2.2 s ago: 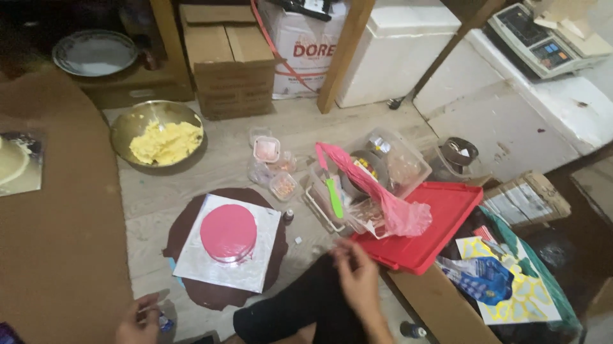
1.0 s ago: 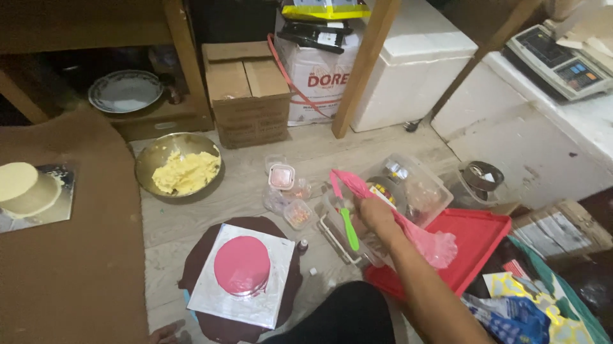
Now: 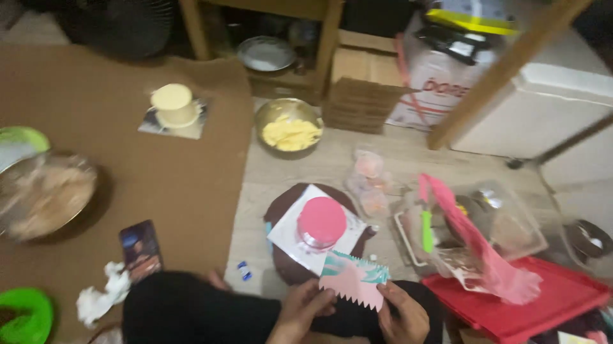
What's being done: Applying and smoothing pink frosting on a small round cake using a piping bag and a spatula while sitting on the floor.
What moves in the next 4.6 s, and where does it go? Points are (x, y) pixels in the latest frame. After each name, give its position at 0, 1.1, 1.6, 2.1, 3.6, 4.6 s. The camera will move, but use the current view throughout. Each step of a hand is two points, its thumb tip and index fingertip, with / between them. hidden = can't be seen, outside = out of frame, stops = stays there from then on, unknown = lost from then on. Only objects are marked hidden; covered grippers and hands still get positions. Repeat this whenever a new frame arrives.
pink serrated cake scraper: (353, 280) hidden hidden (334, 275) (322, 298) (345, 280)
crumpled white tissue: (117, 281) (117, 281) (101, 283) (84, 285) (296, 268) (326, 301)
left hand: (328, 294)/(332, 294) (269, 244)/(269, 241) (96, 276)/(94, 265) (95, 296)/(90, 292) (293, 273)/(288, 262) (320, 325)/(328, 305)

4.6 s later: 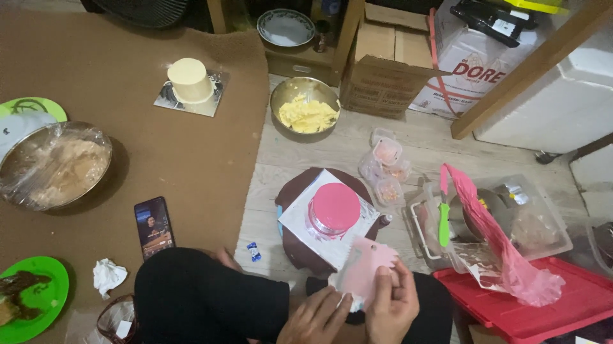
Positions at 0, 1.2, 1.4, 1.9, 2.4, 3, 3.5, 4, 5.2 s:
pink serrated cake scraper: (367, 271) (351, 266) (351, 266) (351, 262) (345, 268) (338, 268) (349, 262) (347, 261) (335, 279)
crumpled white tissue: (343, 290) (319, 233) (316, 230) (322, 251) (331, 264) (330, 282) (334, 282) (323, 270) (308, 270)
left hand: (338, 315)/(348, 296) (329, 266)/(333, 245) (330, 267)/(335, 242) (332, 278)/(335, 259) (319, 267)/(318, 256) (322, 292)/(333, 271) (334, 280)/(336, 267) (322, 282)/(324, 269) (309, 277)/(320, 260)
right hand: (383, 274)/(390, 260) (360, 275)/(374, 260) (359, 276)/(373, 261) (358, 274)/(370, 259) (357, 277)/(366, 261) (348, 280)/(355, 263) (356, 277)/(369, 261) (357, 273)/(369, 257) (345, 274)/(350, 262)

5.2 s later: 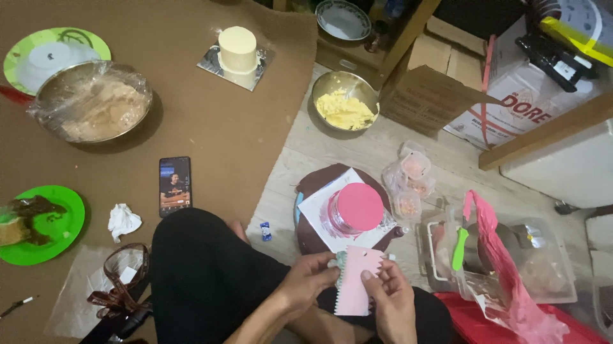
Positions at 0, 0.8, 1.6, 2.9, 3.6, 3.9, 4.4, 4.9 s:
pink serrated cake scraper: (357, 281) (373, 273) (377, 269) (371, 257) (363, 250) (362, 278) (419, 325) (417, 278)
crumpled white tissue: (338, 267) (343, 268) (343, 272) (353, 266) (351, 260) (348, 253) (302, 208) (283, 191)
left hand: (336, 274)/(348, 260) (332, 272)/(344, 259) (334, 278)/(344, 264) (355, 272)/(350, 257) (356, 266)/(344, 263) (350, 267)/(342, 254) (289, 215)/(281, 203) (272, 196)/(267, 190)
right hand: (368, 279)/(375, 269) (389, 271)/(394, 259) (391, 268)/(399, 257) (372, 268)/(398, 247) (361, 264)/(401, 239) (358, 272)/(399, 250) (432, 328)/(427, 315) (423, 285)/(420, 272)

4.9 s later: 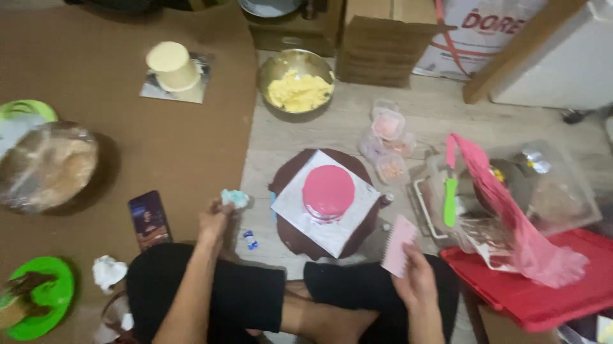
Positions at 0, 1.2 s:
pink serrated cake scraper: (399, 246) (387, 238)
crumpled white tissue: (235, 199) (260, 174)
left hand: (231, 206)/(226, 201) (249, 227)/(244, 217)
right hand: (406, 252)/(402, 238) (384, 248)/(391, 240)

